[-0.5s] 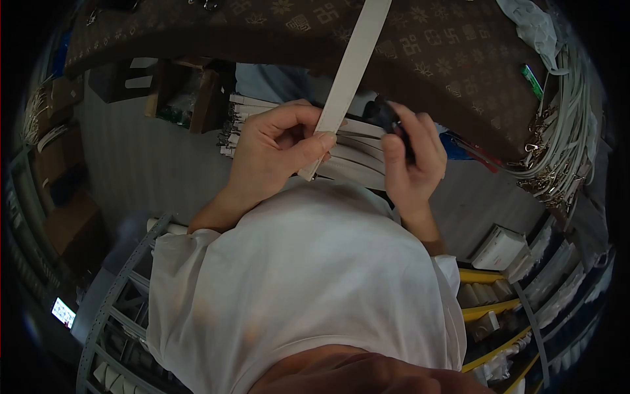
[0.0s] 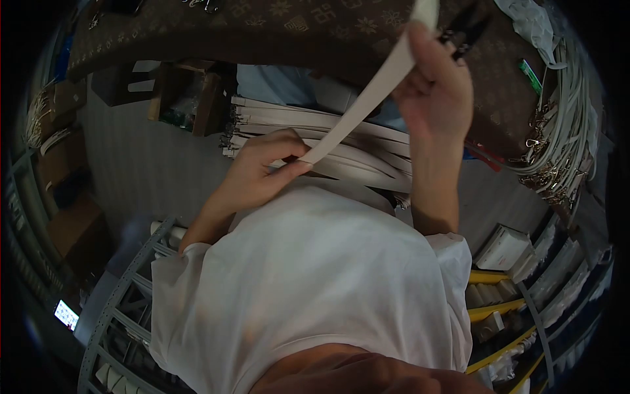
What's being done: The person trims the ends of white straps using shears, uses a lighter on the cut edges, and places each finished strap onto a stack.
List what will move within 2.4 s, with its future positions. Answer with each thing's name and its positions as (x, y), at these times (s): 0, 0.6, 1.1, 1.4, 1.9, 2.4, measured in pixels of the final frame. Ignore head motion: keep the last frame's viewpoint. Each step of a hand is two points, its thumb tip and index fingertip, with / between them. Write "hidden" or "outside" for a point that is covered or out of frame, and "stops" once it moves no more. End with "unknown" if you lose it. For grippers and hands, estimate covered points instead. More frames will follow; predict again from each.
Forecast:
black thread shears: (461, 36) (465, 182) (466, 161) (401, 145) (447, 63) (426, 78)
white strap with metal clasp: (388, 77) (345, 138) (339, 129) hidden hidden hidden
white strap with metal clasp: hidden hidden hidden outside (441, 27) (425, 46)
left hand: (308, 169)/(310, 161) (241, 130)/(247, 123) (254, 19)/(255, 10) outside (369, 121)/(377, 122) (349, 130)/(363, 133)
right hand: (421, 39)/(411, 34) (457, 177)/(447, 179) (453, 148)/(444, 149) (391, 137)/(390, 131) (410, 57)/(401, 55) (376, 82)/(373, 86)

